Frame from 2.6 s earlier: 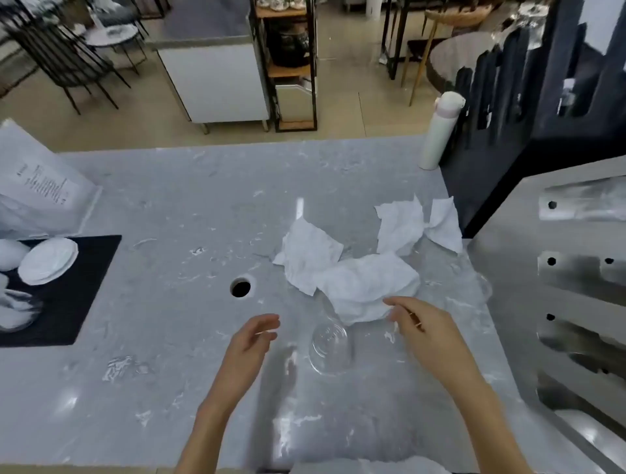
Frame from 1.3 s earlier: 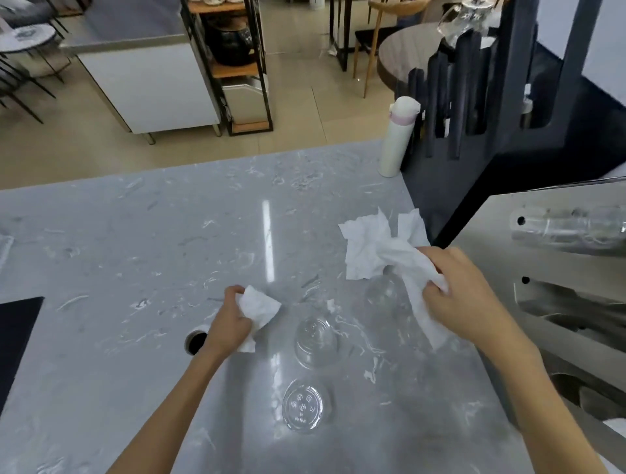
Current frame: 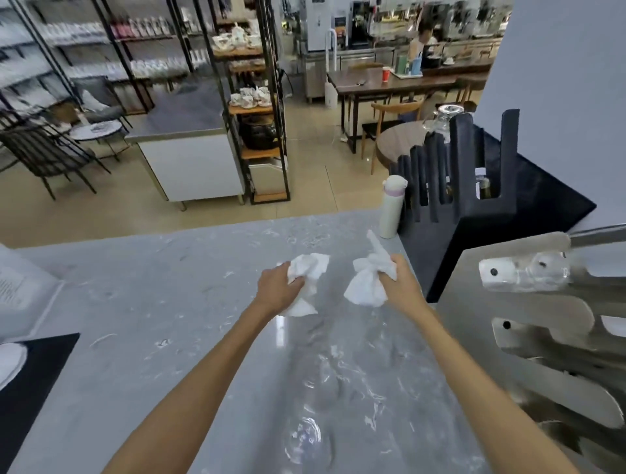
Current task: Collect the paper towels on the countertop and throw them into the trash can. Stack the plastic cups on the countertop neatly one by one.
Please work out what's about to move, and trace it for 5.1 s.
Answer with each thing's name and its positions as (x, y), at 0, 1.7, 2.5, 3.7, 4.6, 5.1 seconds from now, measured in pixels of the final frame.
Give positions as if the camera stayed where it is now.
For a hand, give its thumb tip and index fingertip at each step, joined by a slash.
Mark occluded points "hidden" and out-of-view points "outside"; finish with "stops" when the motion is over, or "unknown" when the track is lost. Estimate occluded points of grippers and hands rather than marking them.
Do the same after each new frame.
white paper towel: (304, 283) outside outside outside hidden hidden
large white paper towel: (370, 280) hidden outside outside hidden hidden
left hand: (300, 275)/(296, 271) outside outside outside outside (304, 465)/(291, 420)

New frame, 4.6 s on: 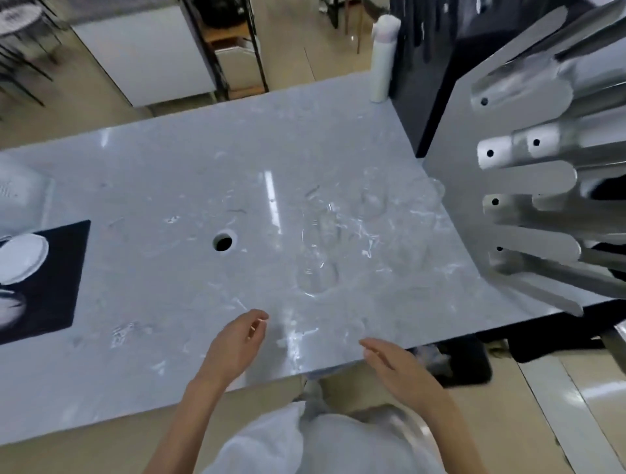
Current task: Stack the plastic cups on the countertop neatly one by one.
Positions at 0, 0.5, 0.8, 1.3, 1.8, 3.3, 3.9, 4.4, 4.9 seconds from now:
clear plastic cup: (317, 274) (317, 274) (317, 274) (289, 280) (267, 286) (268, 254) (278, 261) (294, 251) (345, 246)
clear plastic cup: (322, 229) (322, 229) (322, 229) (320, 270) (270, 284) (268, 248) hidden hidden hidden
clear plastic cup: (406, 256) (406, 256) (406, 256) (406, 256) (406, 256) (406, 256) (406, 256) (383, 251) (364, 221)
left hand: (262, 322)/(268, 317) (315, 272)/(301, 245) (326, 264)/(302, 238) (280, 275)/(265, 263) (270, 295)/(250, 264) (279, 269)/(264, 253) (285, 268)/(261, 243) (305, 256)/(279, 232) (364, 253)/(340, 227)
right hand: (366, 353)/(359, 343) (419, 291)/(404, 286) (400, 279)/(383, 276) (326, 257)/(332, 247) (254, 295)/(243, 251) (258, 273)/(265, 231) (332, 238)/(334, 223) (375, 257)/(380, 218) (351, 239)/(372, 194)

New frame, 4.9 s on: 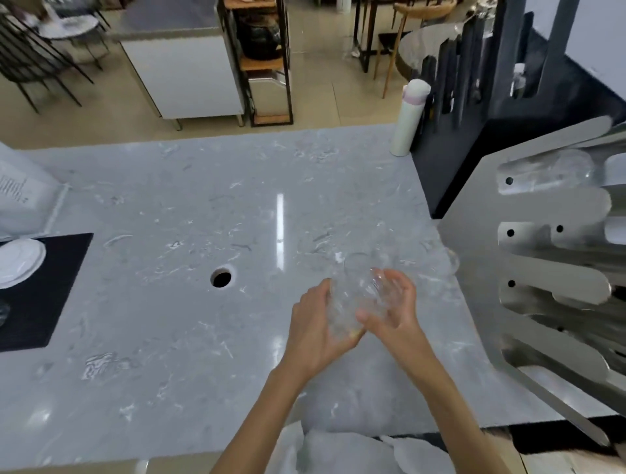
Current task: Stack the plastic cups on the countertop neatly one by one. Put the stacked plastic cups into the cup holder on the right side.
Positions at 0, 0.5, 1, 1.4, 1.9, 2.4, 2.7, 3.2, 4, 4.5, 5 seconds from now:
clear plastic cup: (346, 308) (347, 295) (345, 293) (371, 300) (335, 293) (327, 289) (347, 288) (342, 291) (363, 282) (415, 272) (557, 284)
clear plastic cup: (441, 262) (453, 259) (467, 256) (378, 284) hidden hidden hidden hidden hidden hidden hidden
clear plastic cup: (378, 256) (378, 256) (378, 256) (378, 256) (378, 256) (388, 227) (399, 246) (359, 274) hidden hidden hidden
left hand: (366, 328)/(343, 294) (371, 320)/(333, 277) (366, 318)/(331, 275) (386, 320)/(365, 279) (359, 313)/(323, 275) (348, 312)/(309, 276) (364, 314)/(336, 274) (361, 304)/(340, 285) (390, 304)/(357, 271) (437, 292)/(414, 289) (502, 246)/(478, 194)
right hand: (354, 315)/(382, 268) (416, 268)/(431, 237) (477, 272)/(483, 275) (369, 323)/(386, 264) (364, 246)/(370, 209) (414, 220)/(412, 228) (388, 273)/(387, 252) (353, 320)/(360, 255) (382, 288)/(387, 244) (433, 315)/(442, 271) (555, 326)/(599, 281)

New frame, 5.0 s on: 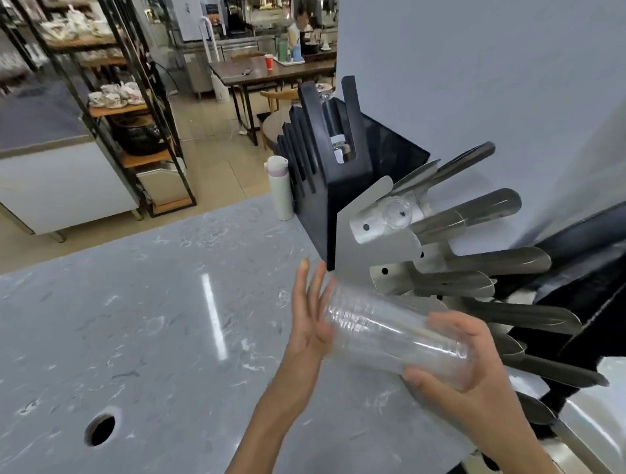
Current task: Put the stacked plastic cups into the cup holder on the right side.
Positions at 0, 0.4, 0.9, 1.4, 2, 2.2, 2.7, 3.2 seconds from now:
clear plastic cup: (396, 334) (457, 267) (429, 211) (373, 214) (382, 216) (382, 219) (387, 216) (386, 214)
left hand: (337, 316)/(318, 262) (408, 209)/(396, 187) (371, 244)/(365, 183) (368, 234)/(358, 201) (368, 235)/(360, 196) (364, 233)/(361, 194) (358, 231)/(351, 201) (361, 238)/(352, 202)
right hand: (406, 380)/(428, 318) (468, 323)/(506, 269) (442, 236)/(475, 186) (376, 233)/(385, 189) (394, 229)/(383, 190) (390, 232)/(385, 192) (393, 225)/(396, 185) (389, 216)/(413, 197)

